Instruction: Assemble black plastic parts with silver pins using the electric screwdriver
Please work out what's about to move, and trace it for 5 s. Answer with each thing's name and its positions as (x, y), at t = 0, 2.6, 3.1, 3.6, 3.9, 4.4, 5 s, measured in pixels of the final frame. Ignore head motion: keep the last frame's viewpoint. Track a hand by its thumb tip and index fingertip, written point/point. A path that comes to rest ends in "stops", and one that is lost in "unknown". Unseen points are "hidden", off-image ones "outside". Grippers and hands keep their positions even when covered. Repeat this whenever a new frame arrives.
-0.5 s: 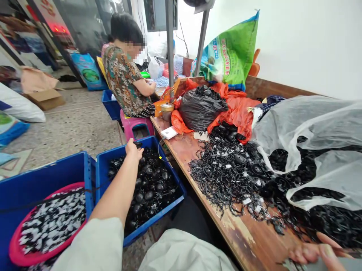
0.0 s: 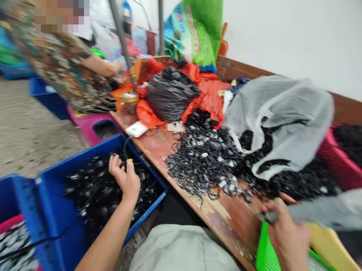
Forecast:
left hand: (136, 162)/(123, 154) (225, 189)/(225, 192) (224, 190)/(225, 191) (232, 194)/(231, 198) (243, 199)/(233, 197) (230, 179)/(231, 182) (236, 183)/(231, 187)

